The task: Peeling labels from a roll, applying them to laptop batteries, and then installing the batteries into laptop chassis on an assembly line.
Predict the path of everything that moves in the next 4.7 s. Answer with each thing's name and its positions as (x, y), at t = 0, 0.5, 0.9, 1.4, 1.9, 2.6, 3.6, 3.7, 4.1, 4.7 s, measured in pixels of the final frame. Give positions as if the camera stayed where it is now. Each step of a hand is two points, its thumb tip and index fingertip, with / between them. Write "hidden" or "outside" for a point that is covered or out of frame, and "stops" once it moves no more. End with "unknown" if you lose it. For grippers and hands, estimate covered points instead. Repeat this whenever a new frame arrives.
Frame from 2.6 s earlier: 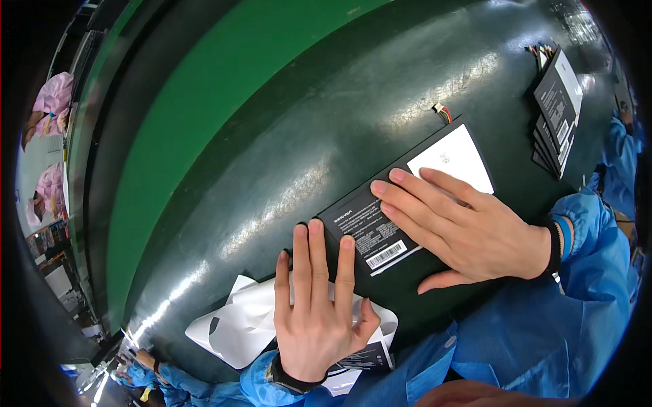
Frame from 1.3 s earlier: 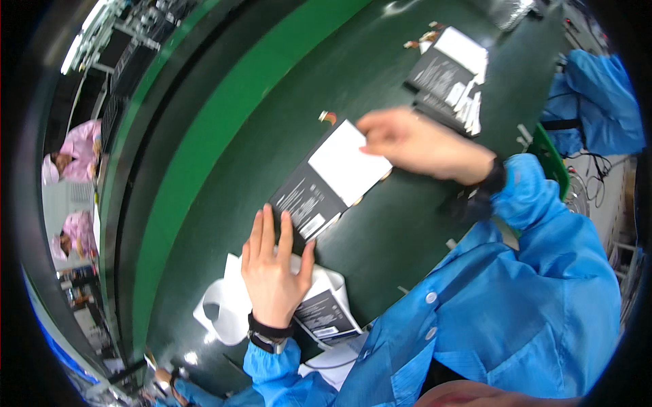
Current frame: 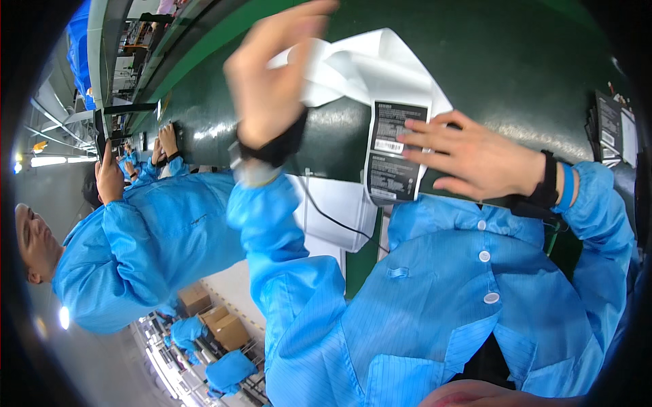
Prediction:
black and white laptop battery: hidden hidden hidden (345, 210) (345, 210) (345, 210) (345, 210) (344, 205) (300, 218) (494, 55)
white plastic tray: (328, 211) (328, 211) (317, 214) (291, 264) (309, 265) (303, 265) (330, 253) stops
white label backing strip: (375, 90) (369, 90) (367, 90) (370, 91) (367, 95) (363, 91) (367, 86) (362, 81) (359, 89) (374, 97)
left hand: (312, 26)/(320, 10) (293, 231)/(288, 227) (297, 234)/(279, 227) (284, 291)/(278, 285) (306, 283)/(304, 285) (319, 284)/(314, 288) (306, 226)/(294, 222) (334, 215)/(313, 211) (267, 236)/(251, 221) (479, 31)/(485, 24)
right hand: (440, 184)/(414, 154) (437, 166)/(411, 144) (437, 166)/(413, 148) (440, 160)/(414, 145) (439, 160)/(409, 146) (440, 164)/(411, 148) (435, 157)/(409, 141) (432, 154)/(406, 138) (423, 169)/(401, 156) (427, 166)/(406, 155)

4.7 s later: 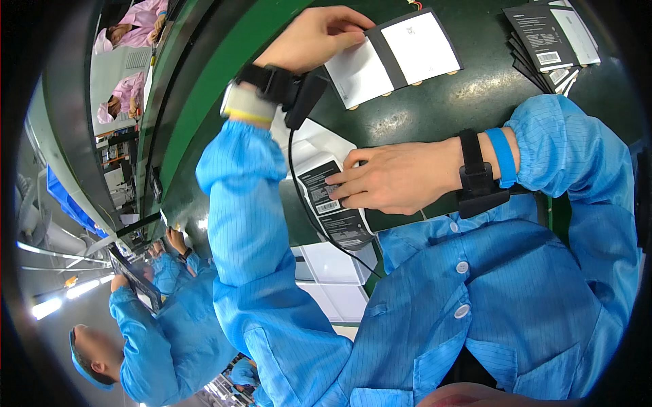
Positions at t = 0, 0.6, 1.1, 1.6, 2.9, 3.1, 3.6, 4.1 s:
white label backing strip: (314, 153) (298, 146) (299, 139) (292, 150) (313, 160) (311, 154) (292, 145) (292, 145)
black barcode label: (324, 188) (324, 188) (325, 189) (281, 190) (388, 33) (400, 48) (372, 71) (379, 68)
left hand: (366, 41)/(371, 26) (331, 185)/(291, 134) (340, 189)/(313, 144) (305, 179)/(278, 161) (237, 164)/(253, 142) (240, 146)/(260, 108) (348, 146)/(354, 109) (348, 144)/(360, 114)
right hand: (375, 200)/(352, 200) (373, 198)/(357, 194) (365, 168)/(344, 149) (328, 162)/(318, 147) outside (431, 14)/(437, 12) (393, 49)/(404, 50) (400, 44)/(409, 42)

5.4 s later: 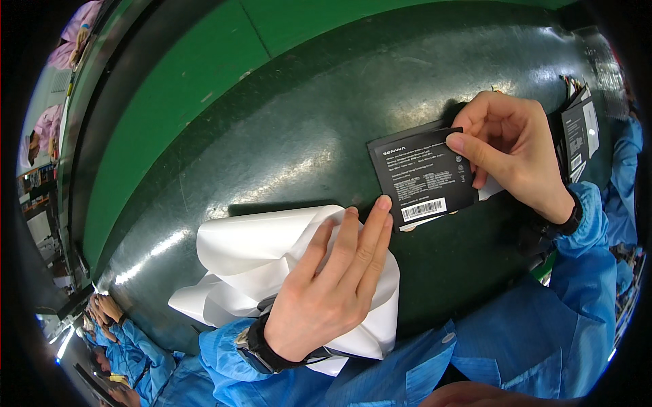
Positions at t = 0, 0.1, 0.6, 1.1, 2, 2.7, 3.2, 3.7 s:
left hand: (357, 264)/(376, 223) (356, 261)/(380, 221) (352, 265)/(387, 220) (355, 268)/(380, 228) (361, 264)/(382, 223) (363, 272)/(380, 227) (356, 277)/(383, 222) (351, 271)/(389, 217)

